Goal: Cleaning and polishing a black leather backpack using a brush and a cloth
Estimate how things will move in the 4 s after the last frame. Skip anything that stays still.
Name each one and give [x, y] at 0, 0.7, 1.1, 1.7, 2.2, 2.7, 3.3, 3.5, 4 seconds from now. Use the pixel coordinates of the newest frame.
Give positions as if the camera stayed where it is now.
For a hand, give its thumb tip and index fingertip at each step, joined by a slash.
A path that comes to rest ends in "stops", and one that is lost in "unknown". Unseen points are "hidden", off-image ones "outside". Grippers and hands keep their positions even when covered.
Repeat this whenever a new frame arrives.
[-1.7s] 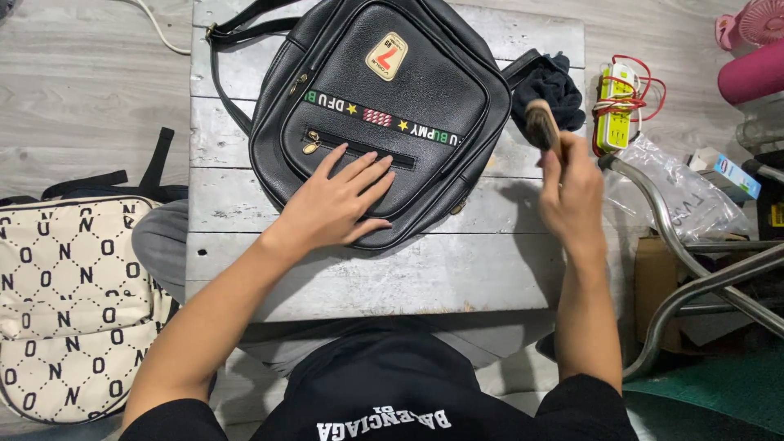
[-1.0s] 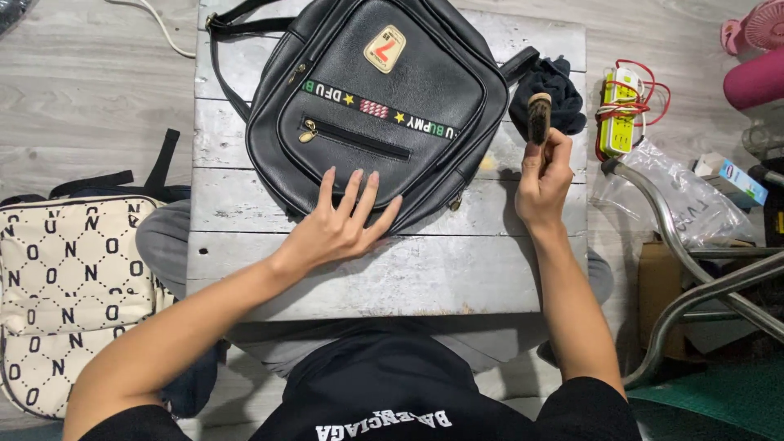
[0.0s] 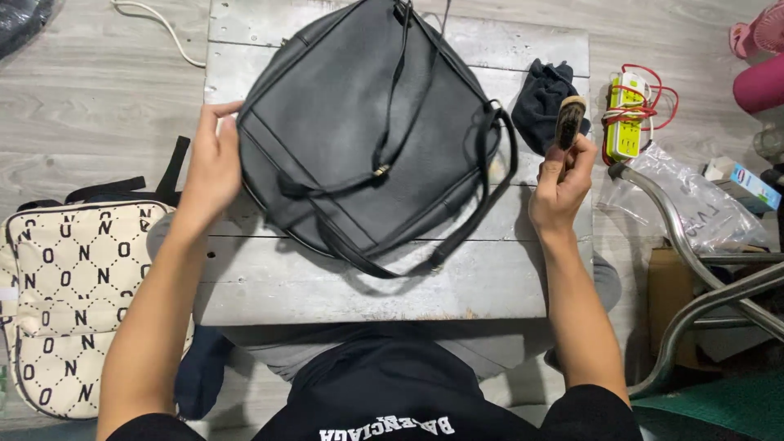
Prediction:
black leather backpack: [370, 129] [378, 134] [381, 141] [392, 142] [392, 144] [396, 138] [395, 144] [393, 145] [391, 149]
wooden-handled brush: [567, 134] [553, 133] [432, 146] [385, 125] [351, 110] [344, 150] [384, 121] [372, 153] [430, 101]
left hand: [228, 121]/[241, 110] [259, 78]/[261, 93] [287, 108]/[281, 87] [301, 81]/[288, 90] [285, 78]/[297, 69] [297, 75]/[302, 64] [309, 84]/[305, 69] stops
right hand: [556, 154]/[563, 138] [544, 153]/[552, 134] [442, 154]/[425, 141] [418, 66]/[414, 56] [353, 113]/[338, 85] [351, 147]/[332, 137] [388, 131]/[377, 91] [379, 156]/[355, 138] [429, 103]/[428, 74]

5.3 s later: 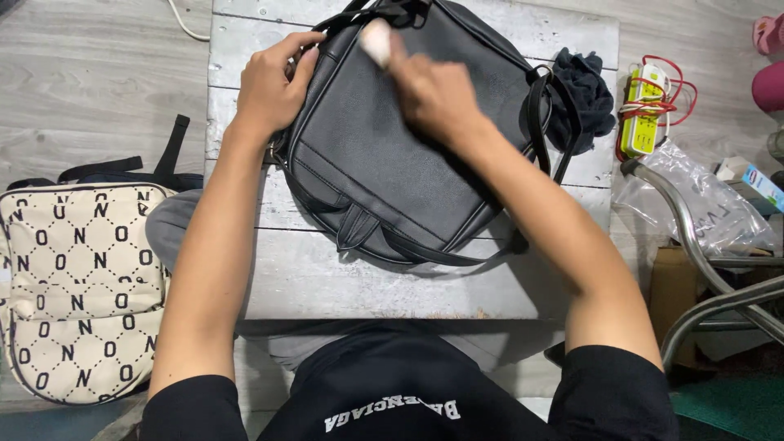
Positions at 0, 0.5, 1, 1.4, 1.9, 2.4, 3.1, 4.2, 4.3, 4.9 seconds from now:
wooden-handled brush: [397, 69] [410, 50] [429, 60] [445, 57] [401, 141] [388, 188] [441, 156] [536, 122] [501, 156] [453, 213]
left hand: [312, 54]/[320, 39] [324, 63]/[330, 51] [325, 61]/[326, 47] [333, 68]/[327, 44] [339, 78]/[328, 42] [338, 81]/[327, 45] [338, 79]/[329, 46] [333, 78]/[329, 47] [337, 72]/[331, 45] [326, 58]/[319, 41]
right hand: [400, 69]/[393, 36] [414, 57]/[406, 17] [429, 62]/[433, 27] [445, 57]/[448, 26] [403, 152]/[388, 115] [390, 194]/[372, 162] [430, 166]/[422, 122] [534, 125]/[537, 95] [505, 179]/[482, 131] [470, 225]/[437, 199]

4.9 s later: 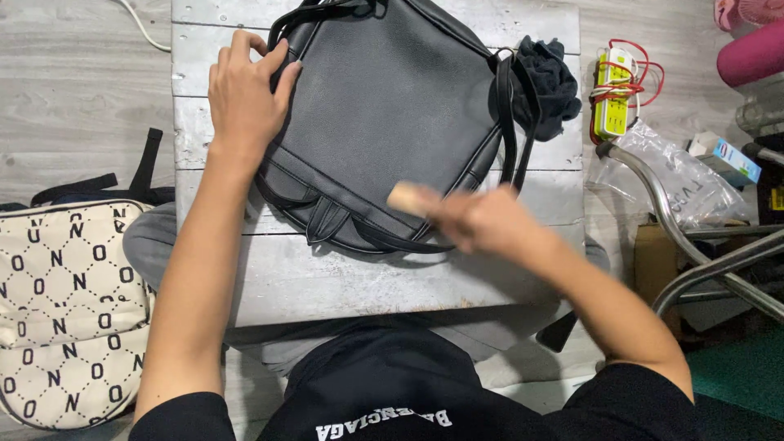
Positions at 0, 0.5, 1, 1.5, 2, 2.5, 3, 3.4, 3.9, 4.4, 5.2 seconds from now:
wooden-handled brush: [434, 209] [510, 105] [424, 209] [387, 157] [323, 157] [411, 45] [445, 56] [436, 90] [424, 122] [429, 65] [386, 45]
left hand: [292, 64]/[283, 47] [296, 84]/[288, 49] [296, 81]/[286, 47] [296, 81]/[289, 48] [294, 75]/[289, 51] [297, 74]/[290, 50] [296, 79]/[289, 49] [296, 78]/[289, 48] [296, 80]/[289, 50] [297, 79]/[291, 50] [274, 57]/[289, 48]
right hand: [452, 220]/[416, 196] [510, 119]/[499, 80] [431, 229]/[410, 187] [384, 164]/[383, 129] [320, 161]/[304, 133] [416, 52]/[409, 13] [445, 55]/[443, 28] [432, 91]/[425, 60] [422, 126]/[408, 98] [429, 63]/[424, 32] [381, 40]/[383, 10]

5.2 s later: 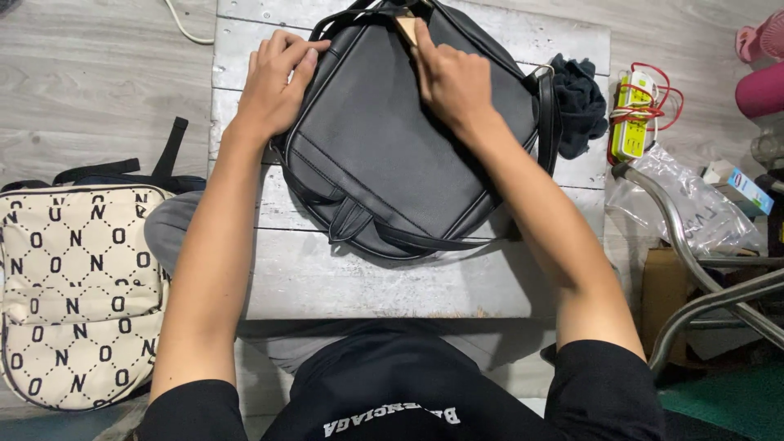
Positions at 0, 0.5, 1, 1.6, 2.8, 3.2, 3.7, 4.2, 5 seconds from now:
wooden-handled brush: [419, 51] [349, 183] [473, 270] stops
dark cloth: [578, 104] [578, 104] [578, 104] [575, 81] [397, 34] [426, 66] [464, 69] [490, 85] [438, 217]
left hand: [312, 56]/[326, 48] [310, 52]/[322, 44] [310, 55]/[321, 47] [316, 68]/[322, 49] [320, 73]/[325, 51] stops
right hand: [415, 46]/[420, 18] [357, 195]/[333, 164] [477, 276]/[467, 258] [591, 87]/[600, 64] [413, 30]/outside [438, 54]/[421, 37] [480, 69]/[465, 40] [496, 91]/[493, 59] [455, 232]/[438, 213]

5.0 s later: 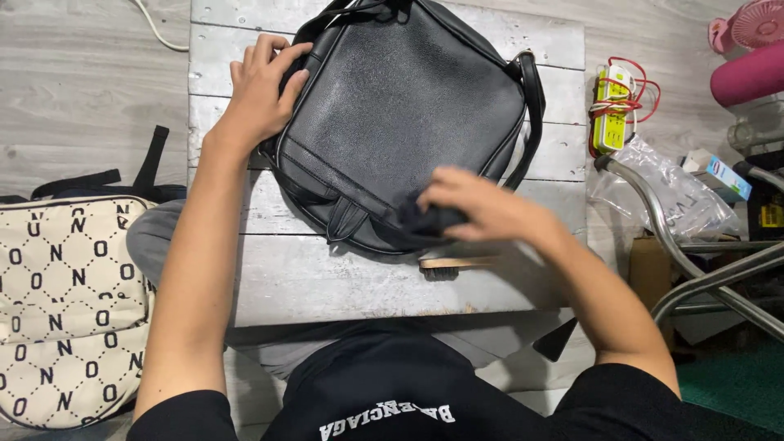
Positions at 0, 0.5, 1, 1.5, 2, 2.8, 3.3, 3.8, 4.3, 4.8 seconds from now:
wooden-handled brush: [458, 263] [458, 263] [458, 263] [462, 263] [474, 147] [490, 165] [440, 221] [497, 124] [462, 150] [419, 171]
dark cloth: [428, 213] [439, 194] [561, 65] [558, 76] stops
left hand: [303, 74]/[308, 49] [302, 75]/[307, 50] [332, 106]/[312, 50] [373, 155]/[370, 112] [357, 177]/[357, 104] stops
right hand: [446, 228]/[428, 209] [457, 200]/[440, 180] [550, 64]/[570, 31] [473, 279]/[473, 250] [475, 160]/[473, 125] [486, 170]/[481, 170] [450, 225]/[429, 208] [503, 123]/[498, 98] [460, 144]/[464, 174] [429, 179]/[405, 157]

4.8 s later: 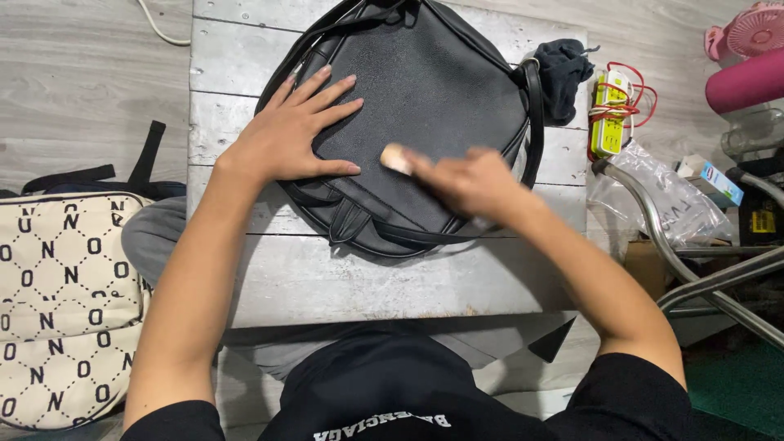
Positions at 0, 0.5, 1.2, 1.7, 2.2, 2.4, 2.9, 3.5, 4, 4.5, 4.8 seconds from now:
wooden-handled brush: [420, 170] [459, 98] [409, 113] [423, 70] [348, 134] [396, 46] [329, 151] [406, 87] [335, 157] [447, 221] [388, 186]
left hand: [359, 179]/[359, 103] [361, 170]/[358, 96] [305, 91]/[309, 65] [309, 94]/[311, 68] [299, 84]/[311, 66] [301, 86]/[310, 67] [285, 88]/[308, 66] [318, 105]/[308, 68] [317, 103]/[309, 61] stops
right hand: [429, 178]/[406, 155] [471, 100]/[458, 65] [415, 117]/[393, 83] [436, 81]/[417, 44] [354, 144]/[329, 112] [389, 50]/[393, 13] [334, 159]/[313, 129] [403, 94]/[402, 59] [346, 169]/[320, 133] [465, 231]/[433, 197] [407, 198]/[374, 162]

